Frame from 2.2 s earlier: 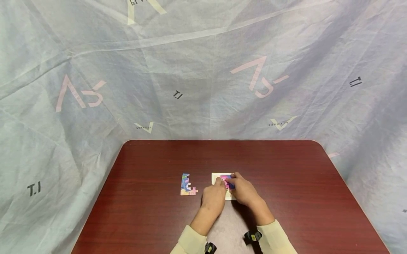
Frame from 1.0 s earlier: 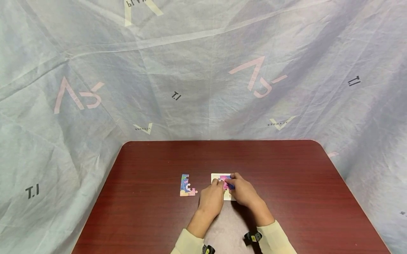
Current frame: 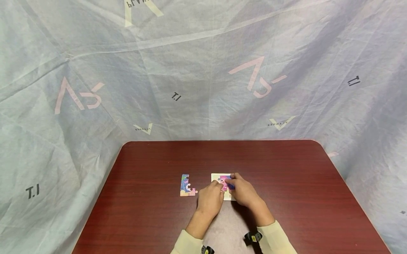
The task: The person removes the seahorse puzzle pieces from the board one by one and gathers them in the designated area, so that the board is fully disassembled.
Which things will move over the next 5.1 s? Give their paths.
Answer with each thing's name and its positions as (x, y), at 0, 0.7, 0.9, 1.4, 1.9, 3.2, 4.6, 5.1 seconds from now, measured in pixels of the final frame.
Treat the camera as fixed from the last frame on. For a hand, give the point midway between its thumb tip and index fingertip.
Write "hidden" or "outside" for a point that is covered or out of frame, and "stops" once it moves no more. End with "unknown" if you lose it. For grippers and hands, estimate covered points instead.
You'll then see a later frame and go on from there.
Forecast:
pink and white jigsaw piece: (225, 187) (223, 187) (223, 188) (221, 188) (221, 188) (220, 188) (214, 187) (212, 186)
left hand: (225, 190) (223, 187) (222, 188) (222, 190) (222, 190) (222, 190) (215, 188) (214, 187)

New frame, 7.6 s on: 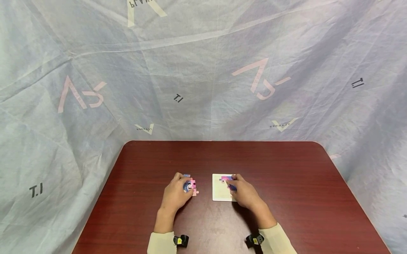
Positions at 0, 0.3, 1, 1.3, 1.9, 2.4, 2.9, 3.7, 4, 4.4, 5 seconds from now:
left hand: (194, 185) (194, 186) (194, 183) (193, 182) (200, 182) (210, 185) (219, 188) (223, 185) (224, 186) stops

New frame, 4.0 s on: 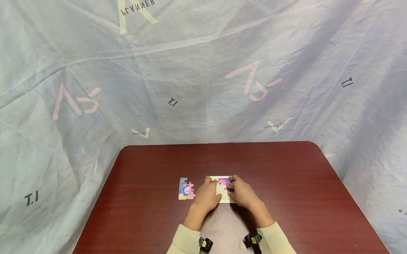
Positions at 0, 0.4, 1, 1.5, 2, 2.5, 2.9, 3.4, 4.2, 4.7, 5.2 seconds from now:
pink and purple jigsaw piece: (222, 181) (222, 181) (223, 181) (223, 181) (223, 181) (225, 181) (221, 181) (206, 178) (193, 176) stops
left hand: (221, 187) (221, 187) (223, 188) (222, 187) (224, 183) (223, 181) (220, 180) (205, 177) (191, 175) stops

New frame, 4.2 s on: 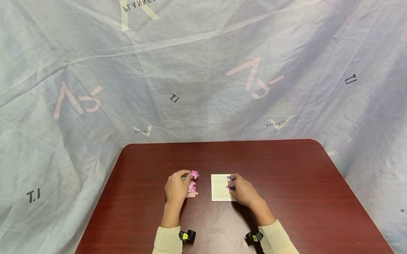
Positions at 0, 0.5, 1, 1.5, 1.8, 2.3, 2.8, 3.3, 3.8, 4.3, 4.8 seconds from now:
left hand: (193, 173) (193, 174) (191, 176) (190, 177) (189, 177) (189, 177) (208, 179) (222, 190) (230, 196) (231, 202) (233, 203)
right hand: (232, 191) (232, 190) (232, 190) (232, 190) (232, 191) (232, 190) (232, 188) (232, 186) (235, 184) stops

